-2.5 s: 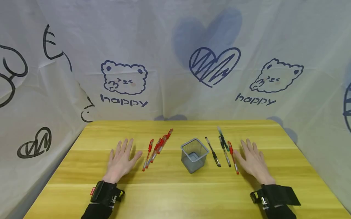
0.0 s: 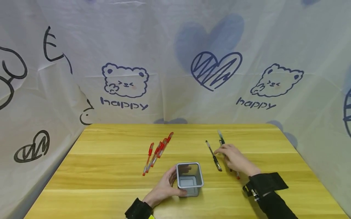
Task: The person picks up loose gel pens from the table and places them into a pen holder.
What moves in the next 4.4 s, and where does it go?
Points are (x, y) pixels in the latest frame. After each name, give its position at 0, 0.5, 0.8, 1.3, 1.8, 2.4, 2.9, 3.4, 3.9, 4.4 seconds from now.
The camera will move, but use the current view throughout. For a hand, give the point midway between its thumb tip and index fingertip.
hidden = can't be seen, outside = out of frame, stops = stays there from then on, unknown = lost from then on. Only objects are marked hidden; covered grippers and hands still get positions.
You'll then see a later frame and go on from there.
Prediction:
black gel pen: (214, 156) (214, 156) (213, 162) (212, 166) (211, 163) (213, 154) (224, 146) (219, 147) (203, 156) (195, 163)
right hand: (216, 153) (211, 153) (210, 158) (209, 162) (206, 162) (209, 152) (219, 145) (216, 146) (201, 154) (194, 158)

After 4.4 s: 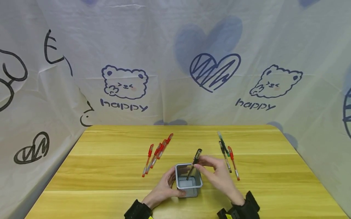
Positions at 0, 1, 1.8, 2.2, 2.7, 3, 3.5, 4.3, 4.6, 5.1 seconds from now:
black gel pen: (194, 164) (194, 171) stops
black gel pen: (225, 157) (225, 157) (225, 157) (225, 157) (223, 155) (223, 163) (225, 169) stops
right hand: (193, 159) (221, 156) (216, 160) (216, 162) (217, 162) (217, 166) (219, 168) (220, 164) stops

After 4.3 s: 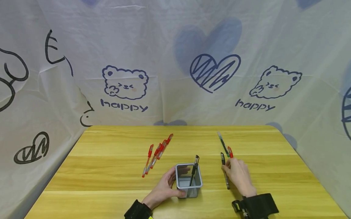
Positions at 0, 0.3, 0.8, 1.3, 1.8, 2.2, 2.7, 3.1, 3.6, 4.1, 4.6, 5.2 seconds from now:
black gel pen: (225, 170) (225, 170) (226, 169) (225, 168) (219, 162) (222, 151) (230, 147) (211, 155) (199, 165) (195, 170) (182, 175) (182, 175)
right hand: (220, 164) (219, 165) (220, 165) (220, 161) (216, 156) (219, 148) (225, 145) (210, 154) (198, 164) (197, 166) (213, 152) (222, 154)

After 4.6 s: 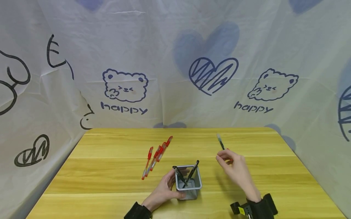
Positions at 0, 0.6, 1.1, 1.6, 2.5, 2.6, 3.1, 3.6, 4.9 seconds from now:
red gel pen: (231, 157) (231, 157) (231, 157) (231, 160) (233, 168) (233, 168) (232, 171) (233, 172) (232, 160)
right hand: (213, 154) (221, 155) (222, 161) (223, 163) (228, 169) (228, 169) (227, 169) (230, 170) (227, 157)

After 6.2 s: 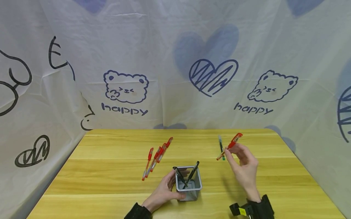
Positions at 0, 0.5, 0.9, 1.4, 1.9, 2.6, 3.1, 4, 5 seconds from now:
red gel pen: (229, 147) (222, 150) (208, 158) (195, 166) (193, 169) (185, 178) stops
green pen with clear cap: (222, 147) (222, 147) (222, 147) (222, 147) (222, 147) (222, 147) (222, 147) (221, 147) (220, 158)
right hand: (224, 147) (218, 152) (204, 158) (193, 165) (190, 169) (206, 156) (214, 155) (214, 149) (215, 164)

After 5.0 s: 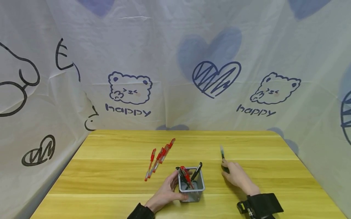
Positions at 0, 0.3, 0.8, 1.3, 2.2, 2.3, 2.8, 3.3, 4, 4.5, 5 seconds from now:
green pen with clear cap: (223, 159) (227, 165) (228, 166) (228, 166) (228, 167) (228, 166) (228, 166) (227, 161) (225, 151) (225, 147) (230, 145)
right hand: (218, 165) (221, 164) (223, 163) (222, 164) (223, 163) (223, 163) (224, 161) (223, 155) (222, 148) (221, 145) (225, 144)

